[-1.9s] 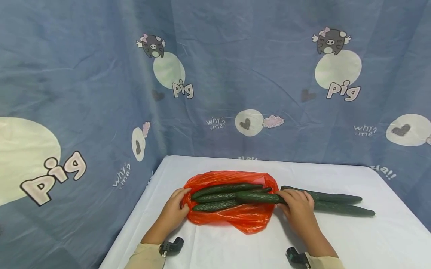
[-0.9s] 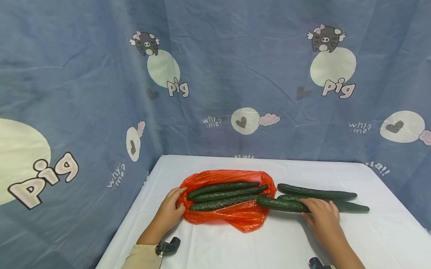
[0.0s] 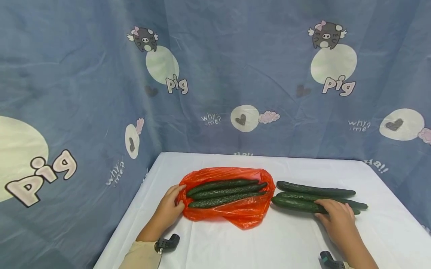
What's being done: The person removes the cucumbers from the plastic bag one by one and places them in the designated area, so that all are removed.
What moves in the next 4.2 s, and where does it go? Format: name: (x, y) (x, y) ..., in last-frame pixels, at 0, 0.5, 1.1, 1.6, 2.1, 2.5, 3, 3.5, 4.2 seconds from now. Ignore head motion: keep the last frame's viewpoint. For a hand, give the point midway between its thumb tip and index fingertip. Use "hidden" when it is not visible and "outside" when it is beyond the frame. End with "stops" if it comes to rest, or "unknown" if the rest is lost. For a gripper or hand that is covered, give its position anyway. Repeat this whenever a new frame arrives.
right hand: (308, 208) (314, 208) (314, 207) (314, 209) (311, 208) (310, 205) (304, 201) (284, 198) (250, 193)

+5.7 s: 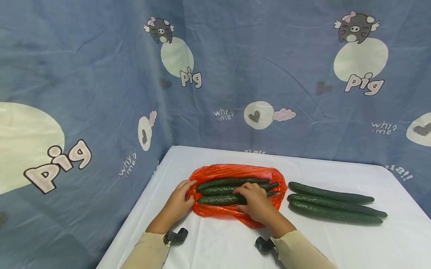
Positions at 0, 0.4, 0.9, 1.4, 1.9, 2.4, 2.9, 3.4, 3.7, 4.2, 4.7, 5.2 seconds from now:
bumpy green cucumber: (236, 199) (236, 199) (238, 200) (238, 200) (238, 197) (239, 194) (238, 193) (242, 189) (252, 192) (270, 199) (283, 205) (298, 209)
right hand: (227, 199) (228, 199) (229, 199) (229, 200) (229, 196) (229, 194) (228, 194) (232, 189) (245, 193) (260, 200) (271, 204) (284, 209)

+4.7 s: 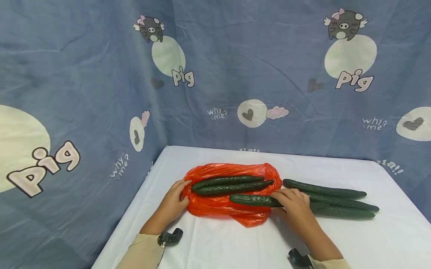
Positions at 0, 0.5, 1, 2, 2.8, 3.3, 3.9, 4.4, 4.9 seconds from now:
bumpy green cucumber: (277, 203) (292, 206) (308, 209) (330, 215) (336, 220) stops
right hand: (265, 202) (278, 206) (293, 208) (315, 214) (321, 218) (318, 218) (314, 210) (301, 208) (274, 200)

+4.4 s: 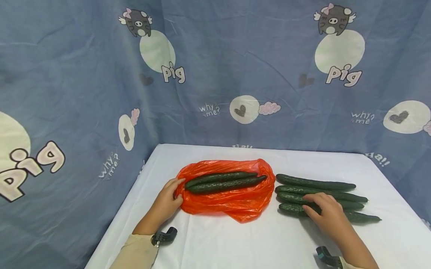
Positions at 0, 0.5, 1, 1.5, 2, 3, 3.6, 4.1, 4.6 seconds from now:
right hand: (294, 203) (268, 195) (245, 190) (233, 185) (220, 182) (216, 189) stops

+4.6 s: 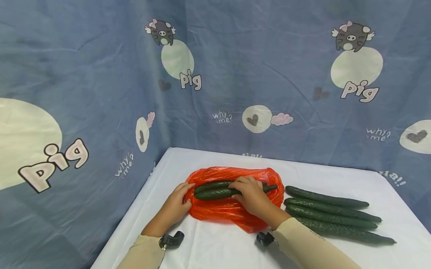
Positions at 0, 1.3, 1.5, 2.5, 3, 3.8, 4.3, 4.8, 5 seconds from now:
dark green cucumber: (236, 192) (263, 203) (272, 205) (308, 221) (332, 228) (354, 241) stops
right hand: (223, 192) (248, 202) (254, 204) (285, 218) (305, 225) (325, 239) stops

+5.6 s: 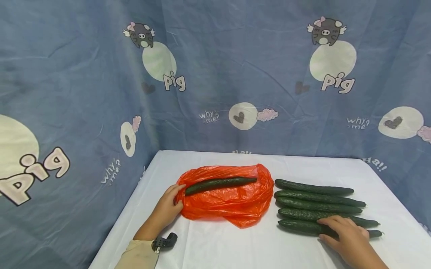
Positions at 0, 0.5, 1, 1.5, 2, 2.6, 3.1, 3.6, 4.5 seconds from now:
dark green cucumber: (329, 229) (333, 219) stops
right hand: (310, 229) (300, 221) (278, 204) (256, 194) (244, 191) (237, 188) (229, 185) (226, 182) (214, 183)

